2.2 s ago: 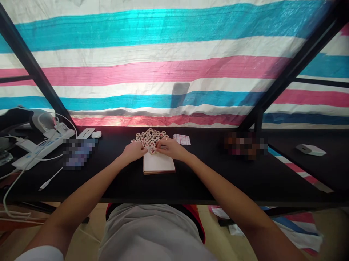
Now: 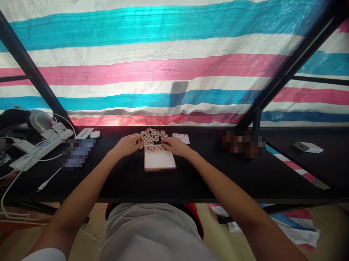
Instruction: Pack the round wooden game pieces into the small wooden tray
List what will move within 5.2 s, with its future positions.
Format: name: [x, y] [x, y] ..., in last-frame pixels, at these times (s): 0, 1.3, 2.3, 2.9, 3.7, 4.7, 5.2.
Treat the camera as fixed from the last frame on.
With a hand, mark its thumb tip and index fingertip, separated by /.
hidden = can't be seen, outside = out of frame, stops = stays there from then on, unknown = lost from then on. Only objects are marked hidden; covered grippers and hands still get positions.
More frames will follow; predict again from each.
round wooden game piece: [139, 142] [138, 144] [149, 152] stops
round wooden game piece: hidden hidden [137, 141] [135, 143] [154, 150] stops
round wooden game piece: hidden hidden hidden hidden [132, 142] [132, 141] [142, 141]
left hand: [144, 144]/[142, 145] [140, 148]/[139, 147] [151, 152]/[147, 155] [138, 147]/[135, 145] [156, 153]/[154, 153] [135, 143]/[135, 140] [146, 145]/[145, 144]

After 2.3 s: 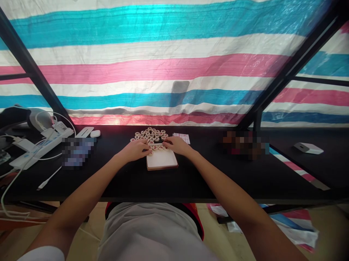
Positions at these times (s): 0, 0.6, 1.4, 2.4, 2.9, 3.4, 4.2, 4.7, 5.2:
round wooden game piece: [137, 141] [135, 143] [154, 150] stops
round wooden game piece: hidden hidden [132, 141] [133, 141] [142, 141] [159, 150] stops
round wooden game piece: hidden hidden hidden hidden hidden [165, 136] [166, 137] [167, 142] [166, 150]
left hand: [152, 151]/[148, 155] [138, 146]/[135, 145] [156, 152]/[154, 153] [135, 143]/[136, 139] [147, 144]/[145, 144] [161, 155]/[161, 156] [153, 149]/[155, 146] [155, 155]/[156, 145] [155, 155]/[156, 146]
right hand: [164, 143]/[164, 146] [164, 143]/[165, 146] [164, 143]/[164, 146] [164, 143]/[164, 146] [163, 144]/[164, 147] [163, 144]/[164, 147] [168, 141]/[165, 141] [165, 150]/[166, 146] [163, 156]/[168, 155]

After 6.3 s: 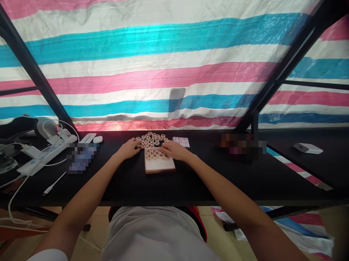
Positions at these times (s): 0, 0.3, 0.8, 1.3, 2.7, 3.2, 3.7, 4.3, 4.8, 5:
round wooden game piece: [139, 144] [138, 145] [137, 146] [151, 158] stops
round wooden game piece: hidden hidden hidden hidden [140, 138] [140, 145] [150, 150] [156, 159] stops
round wooden game piece: hidden hidden hidden hidden [166, 140] [167, 143] [168, 144] [169, 143] [170, 144] [172, 142]
left hand: [140, 147]/[141, 144] [138, 147]/[139, 145] [138, 148]/[137, 148] [154, 163]/[155, 162] [141, 145]/[145, 144] [141, 149]/[142, 149] [152, 151]/[151, 152] [151, 150]/[153, 148] [142, 150]/[148, 146] [142, 151]/[147, 146]
right hand: [160, 149]/[164, 153] [163, 144]/[166, 149] [165, 145]/[165, 148] [165, 156]/[161, 147] [170, 145]/[162, 140] [170, 146]/[164, 142] [170, 146]/[165, 143] [169, 146]/[165, 144] [169, 145]/[168, 145] [169, 144]/[168, 143]

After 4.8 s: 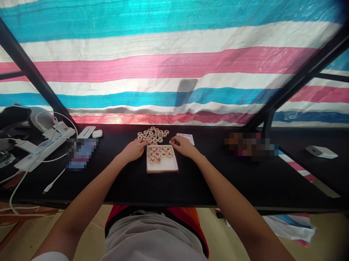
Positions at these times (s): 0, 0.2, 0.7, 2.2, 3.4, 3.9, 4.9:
round wooden game piece: [172, 141] [176, 140] [167, 155] [168, 161] [161, 159] stops
round wooden game piece: hidden hidden hidden hidden [142, 146] [166, 157] [167, 161]
left hand: [142, 148]/[149, 144] [143, 148]/[149, 143] [144, 149]/[149, 143] [145, 149]/[149, 143] [142, 146]/[139, 147] [167, 162]/[165, 160] [156, 147]/[158, 147]
right hand: [171, 143]/[170, 143] [172, 143]/[171, 141] [167, 162]/[162, 156] [167, 165]/[159, 151] [169, 145]/[168, 147] [166, 144]/[166, 145] [166, 144]/[165, 146]

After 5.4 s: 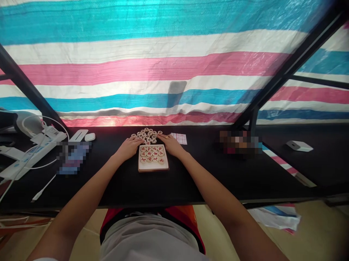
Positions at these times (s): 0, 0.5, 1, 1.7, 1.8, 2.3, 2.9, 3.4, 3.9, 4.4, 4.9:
round wooden game piece: hidden [137, 144] [135, 148] [142, 163] [142, 162] [141, 166] hidden hidden [141, 166] stops
round wooden game piece: [160, 136] [165, 140] [163, 140] [163, 141] [163, 141] [163, 141] [163, 141] [163, 140] [166, 141] [151, 163] [147, 167]
left hand: [137, 145]/[145, 142] [138, 147]/[144, 144] [134, 149]/[140, 145] [146, 167]/[143, 169] [147, 167]/[140, 169] [143, 170]/[154, 156] [161, 177]/[162, 172] [160, 174]/[160, 169] [147, 154]/[150, 147] [139, 151]/[147, 146] [139, 151]/[147, 146]
right hand: [165, 143]/[156, 136] [166, 143]/[163, 142] [167, 141]/[161, 138] [161, 146]/[161, 147] [161, 145]/[161, 147] [161, 146]/[161, 147] [161, 146]/[160, 147] [165, 142]/[159, 140] [164, 143]/[162, 140] [152, 169]/[150, 167] [148, 168]/[148, 166]

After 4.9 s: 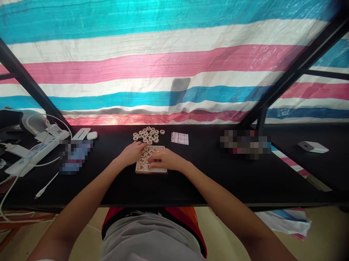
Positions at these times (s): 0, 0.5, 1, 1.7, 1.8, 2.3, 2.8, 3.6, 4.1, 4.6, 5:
round wooden game piece: hidden hidden hidden [138, 142] [137, 143] [146, 147] [156, 164] stops
left hand: [140, 150]/[148, 145] [140, 150]/[148, 145] [139, 144]/[147, 141] [137, 147]/[140, 144] [136, 147]/[138, 146] [149, 151]/[149, 151] [158, 164]/[156, 166] [139, 152]/[139, 152] [144, 142]/[146, 140] [153, 147]/[154, 143] [153, 147]/[154, 145]
right hand: [149, 167]/[149, 165] [155, 166]/[158, 166] [158, 149]/[157, 147] [162, 145]/[162, 145] stops

